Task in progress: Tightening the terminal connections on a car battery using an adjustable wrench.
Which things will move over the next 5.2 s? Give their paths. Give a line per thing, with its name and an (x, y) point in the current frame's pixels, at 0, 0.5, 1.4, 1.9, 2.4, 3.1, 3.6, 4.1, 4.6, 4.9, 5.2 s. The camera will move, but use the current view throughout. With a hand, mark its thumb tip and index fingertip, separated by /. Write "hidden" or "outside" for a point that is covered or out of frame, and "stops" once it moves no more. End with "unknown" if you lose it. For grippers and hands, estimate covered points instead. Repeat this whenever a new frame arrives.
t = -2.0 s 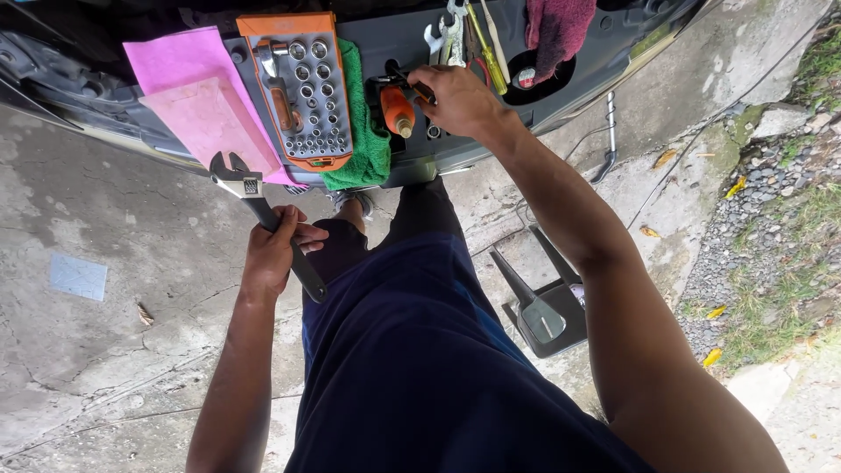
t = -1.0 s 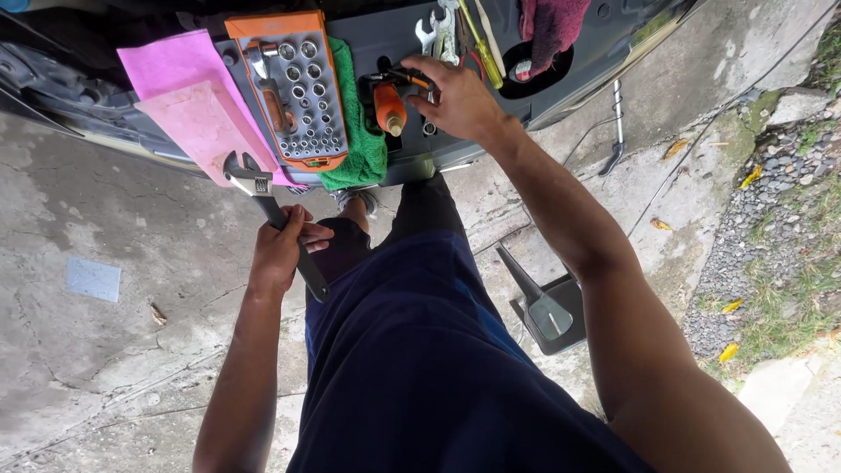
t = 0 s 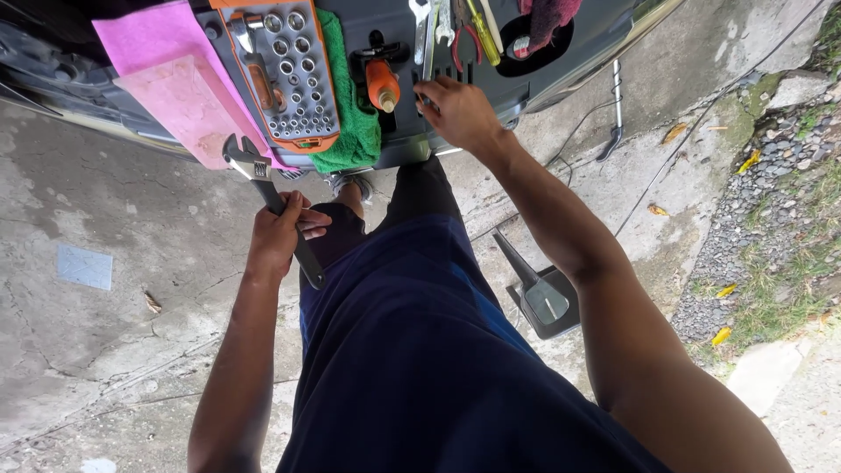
adjustable wrench with black handle: (273, 205) (279, 212) (288, 204) (297, 193) (318, 182) (312, 184) (281, 201) (276, 210) (322, 203) (307, 204) (294, 201)
small screwdriver with orange and black handle: (427, 100) (434, 71) (522, 116) (556, 66) (491, 50) (416, 38) (393, 61) (410, 64) (412, 67) (418, 65) (403, 42)
left hand: (298, 193)/(310, 207) (303, 201)/(314, 212) (312, 192)/(322, 205) (316, 181)/(327, 193) (331, 162)/(347, 173) (327, 167)/(338, 183) (296, 186)/(307, 203) (292, 194)/(301, 208) (335, 183)/(348, 198) (320, 185)/(332, 198) (309, 183)/(321, 196)
right hand: (418, 103)/(414, 87) (418, 74)/(425, 73) (509, 119)/(513, 108) (546, 70)/(549, 65) (493, 66)/(492, 48) (420, 53)/(420, 36) (400, 72)/(397, 55) (413, 73)/(409, 57) (414, 83)/(409, 56) (420, 78)/(418, 61) (410, 56)/(410, 37)

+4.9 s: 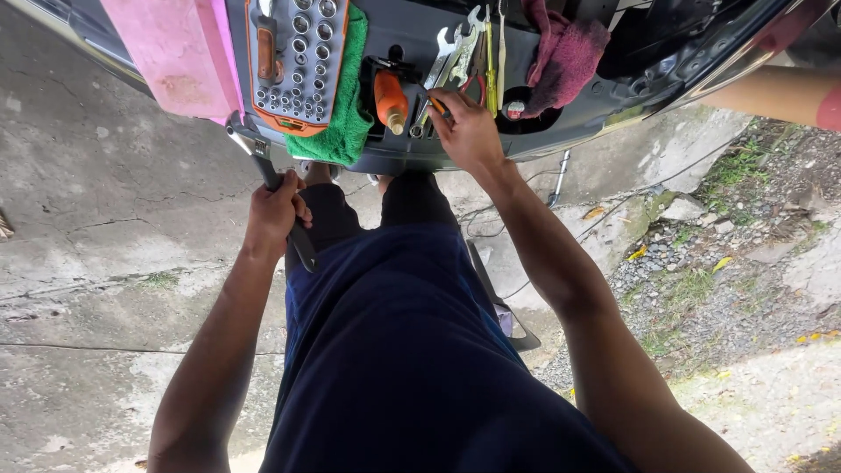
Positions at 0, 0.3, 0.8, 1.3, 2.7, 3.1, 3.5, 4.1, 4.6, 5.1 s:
adjustable wrench with black handle: (273, 187) (260, 180) (239, 178) (255, 179) (350, 192) (359, 178) (396, 167) (413, 172) (445, 165) (478, 135)
small screwdriver with orange and black handle: (432, 100) (435, 80) (410, 76) (416, 65) stops
left hand: (294, 172)/(302, 189) (282, 166)/(291, 184) (262, 166)/(273, 182) (279, 168)/(288, 184) (389, 207)/(373, 245) (393, 197)/(377, 229) (399, 208)/(391, 229) (411, 212)/(418, 222) (441, 211)/(432, 229) (444, 216)/(438, 235)
right hand: (428, 110)/(431, 94) (432, 92)/(436, 75) (411, 90)/(412, 67) (427, 92)/(430, 51) (360, 152)/(357, 157) (374, 146)/(376, 153) (416, 133)/(417, 112) (433, 152)/(424, 132) (470, 131)/(446, 160) (511, 111)/(476, 83)

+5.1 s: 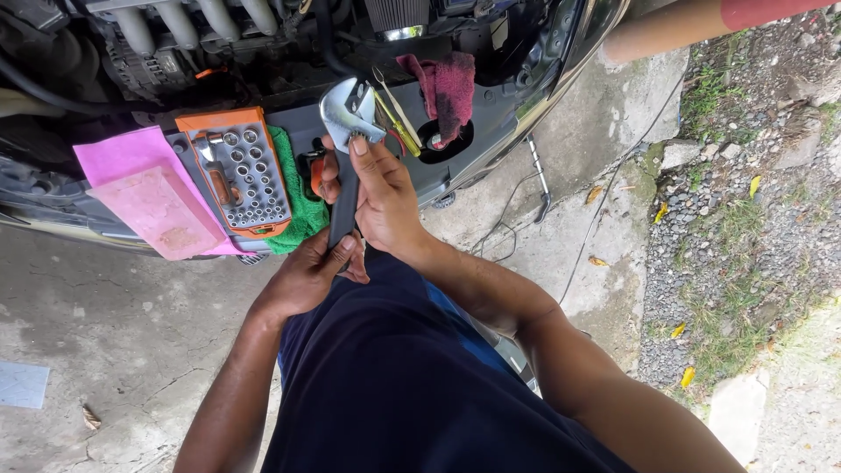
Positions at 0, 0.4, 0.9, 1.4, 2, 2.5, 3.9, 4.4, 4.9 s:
adjustable wrench with black handle: (348, 171) (349, 185) (361, 231) (427, 182) (514, 93) (520, 86) hidden hidden outside
left hand: (358, 239)/(366, 257) (353, 248)/(364, 264) (357, 283)/(363, 293) (420, 238)/(426, 248) (476, 177)/(470, 181) (441, 196)/(435, 197) (420, 170)/(413, 182) (426, 171)/(419, 184) (431, 169)/(427, 177)
right hand: (354, 145)/(325, 138) (353, 163)/(328, 154) (363, 215)/(348, 199) (415, 186)/(409, 169) (510, 92)/(495, 88) (516, 95)/(512, 80) unknown

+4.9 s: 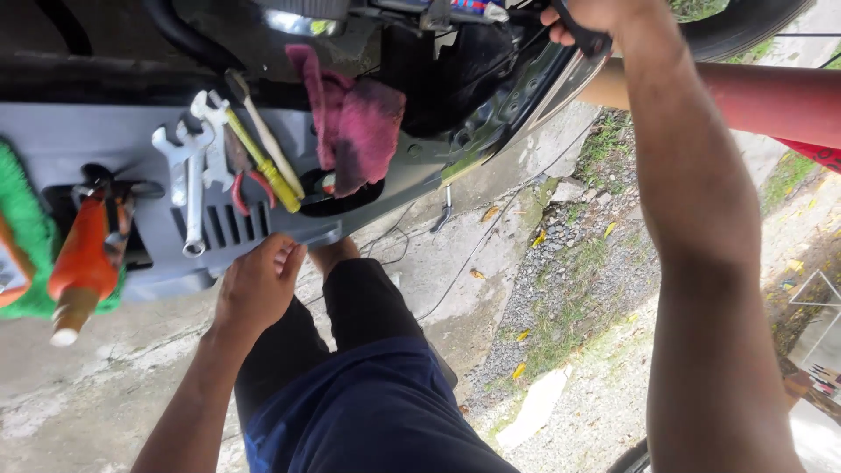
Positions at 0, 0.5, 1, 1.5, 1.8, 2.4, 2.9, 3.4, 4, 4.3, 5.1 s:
adjustable wrench with black handle: (562, 11) (550, 195) (624, 58) outside outside outside outside (617, 4) outside outside outside
left hand: (304, 252)/(297, 254) (362, 247)/(356, 251) (354, 92)/(339, 96) (358, 80)/(351, 90) (360, 87)/(353, 96) (358, 87)/(354, 96) (358, 85)/(353, 95) (361, 83)/(360, 95) stops
right hand: (558, 2)/(546, 15) (555, 216)/(550, 192) (625, 84)/(632, 58) outside outside outside outside (599, 28)/(593, 4) outside outside outside

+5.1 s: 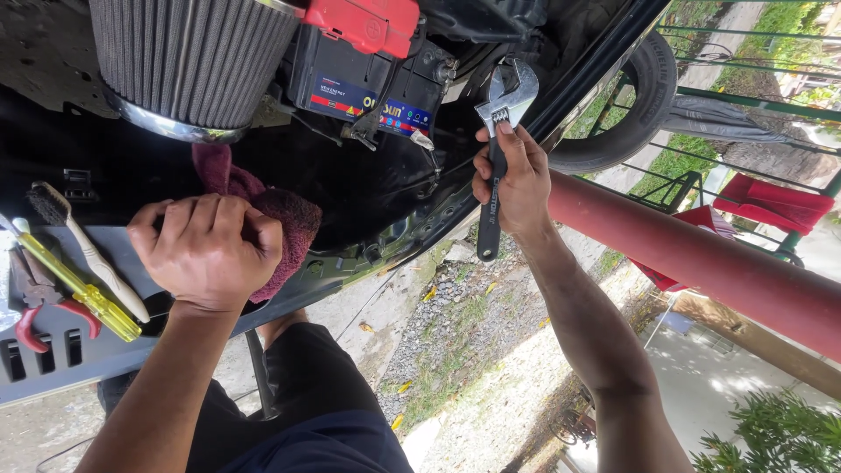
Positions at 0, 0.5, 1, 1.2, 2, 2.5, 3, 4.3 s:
adjustable wrench with black handle: (498, 155) (502, 160) (509, 156) (513, 149) (366, 232) (374, 232) (414, 226) (489, 86)
right hand: (503, 123)/(480, 139) (504, 119)/(485, 152) (507, 113)/(490, 144) (500, 101)/(493, 145) (344, 224)/(351, 275) (346, 213)/(352, 262) (393, 200)/(390, 248) (480, 83)/(491, 116)

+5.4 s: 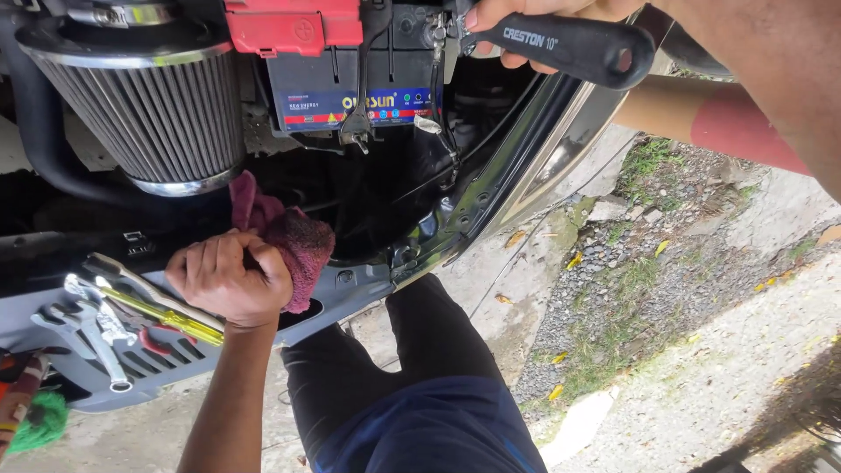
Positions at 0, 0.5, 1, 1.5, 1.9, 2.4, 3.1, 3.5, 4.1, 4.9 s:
adjustable wrench with black handle: hidden hidden (534, 28) (466, 117) (540, 49) (541, 34) (492, 109) (530, 35) (531, 75) (520, 31)

